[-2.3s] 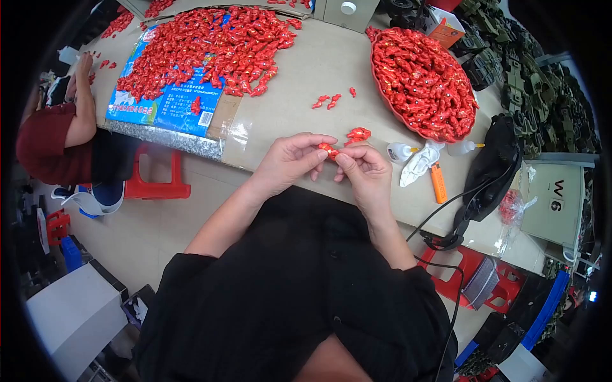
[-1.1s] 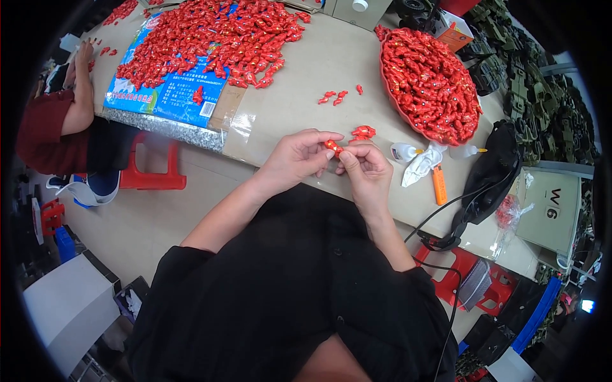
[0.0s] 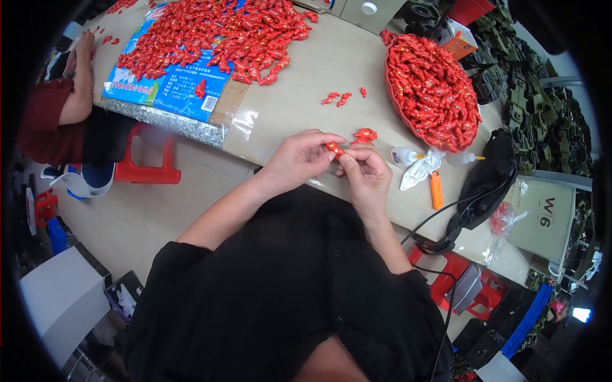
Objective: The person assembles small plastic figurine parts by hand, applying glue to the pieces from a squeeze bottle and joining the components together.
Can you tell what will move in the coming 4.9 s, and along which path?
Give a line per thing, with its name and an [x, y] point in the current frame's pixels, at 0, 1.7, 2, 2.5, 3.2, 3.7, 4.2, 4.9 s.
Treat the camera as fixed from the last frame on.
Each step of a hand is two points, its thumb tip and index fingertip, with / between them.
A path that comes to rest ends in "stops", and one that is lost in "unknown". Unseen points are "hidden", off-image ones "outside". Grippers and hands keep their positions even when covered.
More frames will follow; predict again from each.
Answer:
left hand: [334, 158]/[346, 146] [331, 158]/[344, 150] [329, 159]/[345, 150] [330, 160]/[344, 150] [330, 159]/[345, 151] [332, 161]/[346, 148] [333, 160]/[346, 149] [334, 143]/[348, 140]

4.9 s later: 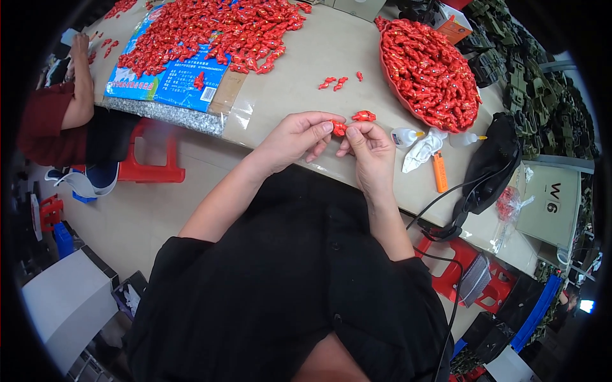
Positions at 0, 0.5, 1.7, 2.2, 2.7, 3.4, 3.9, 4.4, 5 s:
left hand: [332, 126]/[347, 124] [334, 130]/[345, 130] [336, 133]/[345, 131] [334, 132]/[345, 129] [333, 134]/[345, 130] [330, 133]/[343, 125] [329, 138]/[342, 127] [331, 137]/[343, 127] [334, 134]/[343, 132]

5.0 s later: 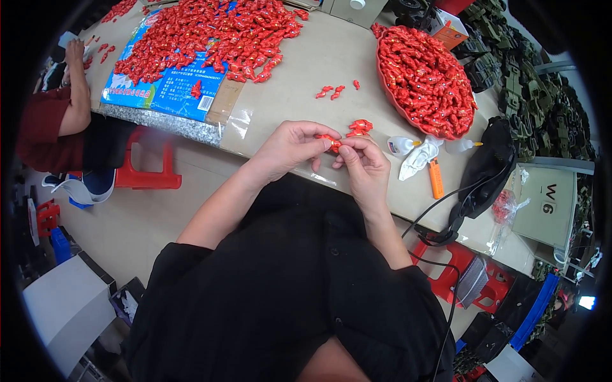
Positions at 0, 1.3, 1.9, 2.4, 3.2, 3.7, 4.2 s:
red plastic figurine: [331, 142] [330, 140] [333, 136] [339, 141] [336, 141] [351, 152] [358, 146]
left hand: [332, 143]/[341, 141] [333, 146]/[343, 140] [333, 140]/[344, 136] [329, 132]/[345, 136] [332, 137]/[343, 130] [348, 153]/[347, 145] [332, 134]/[323, 127]
right hand: [345, 149]/[341, 144] [345, 147]/[341, 144] [346, 142]/[342, 140] [349, 139]/[345, 136] [348, 140]/[344, 135] [390, 160]/[389, 152] [402, 159]/[421, 153]

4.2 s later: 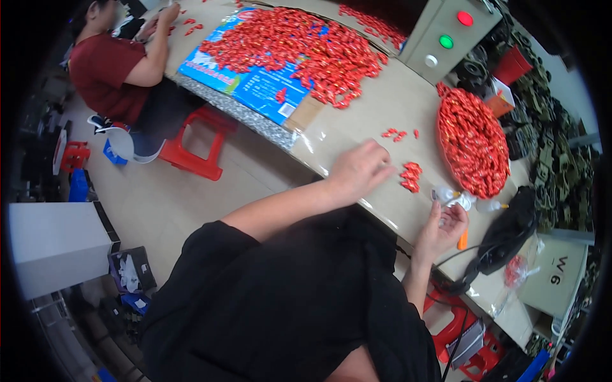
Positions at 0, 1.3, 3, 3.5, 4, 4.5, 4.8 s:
red plastic figurine: hidden [396, 169] [384, 160] [383, 158] [386, 155] [377, 155] [376, 157]
white glue squeeze bottle with yellow nozzle: [443, 194] [423, 180] [425, 186] [425, 186] [431, 180] [425, 175] [423, 176]
left hand: [387, 169]/[381, 161] [392, 171]/[404, 165] [386, 169]/[387, 156] [386, 168]/[386, 155] [382, 159]/[390, 152] [373, 143]/[383, 152] [373, 145]/[382, 155]
right hand: [438, 205]/[455, 203] [434, 187]/[426, 174] [421, 189]/[429, 179] [422, 188]/[429, 181] [439, 183]/[436, 175] [427, 178]/[428, 169] [424, 178]/[426, 170]

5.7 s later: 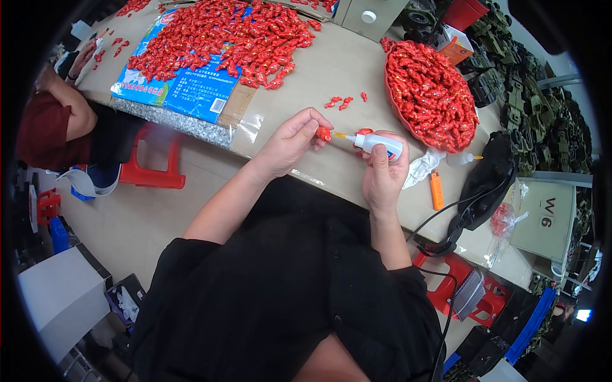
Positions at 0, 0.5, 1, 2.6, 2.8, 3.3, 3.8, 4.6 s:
red plastic figurine: [323, 134] [330, 131] [330, 130] [316, 133] [319, 134] [333, 143] [339, 155] [338, 162]
white glue squeeze bottle with yellow nozzle: [379, 145] [383, 148] [378, 149] [404, 157] stops
small red plastic figurine part: [329, 105] [329, 105] [329, 105] [333, 105] [340, 108] [359, 157] [355, 157] [343, 167]
left hand: [318, 121]/[330, 129] [321, 128]/[329, 125] [325, 132]/[329, 125] [307, 120]/[319, 128] [308, 120]/[322, 128] [325, 136]/[334, 137] [333, 147]/[339, 148] [332, 154]/[339, 156]
right hand: [379, 147]/[380, 139] [382, 149]/[386, 141] [374, 151]/[381, 142] [340, 113]/[338, 106] [343, 125]/[342, 121] [369, 158]/[366, 153] [362, 163]/[363, 159] [343, 173]/[352, 171]

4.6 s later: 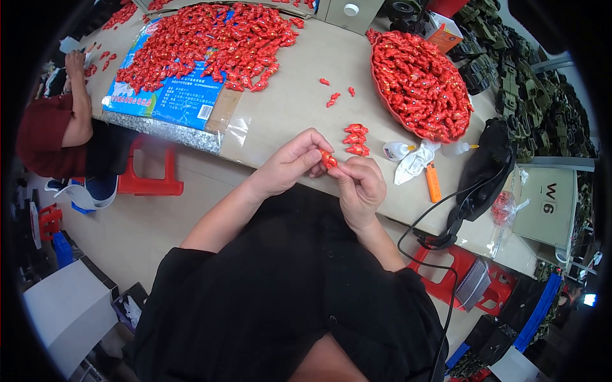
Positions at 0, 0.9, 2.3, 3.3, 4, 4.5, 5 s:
left hand: [321, 152]/[329, 154] [324, 155]/[329, 154] [326, 158]/[330, 155] [329, 158]/[335, 153] [329, 153]/[340, 149] stops
right hand: [333, 170]/[342, 168] [337, 165]/[341, 163] [344, 164]/[346, 159] stops

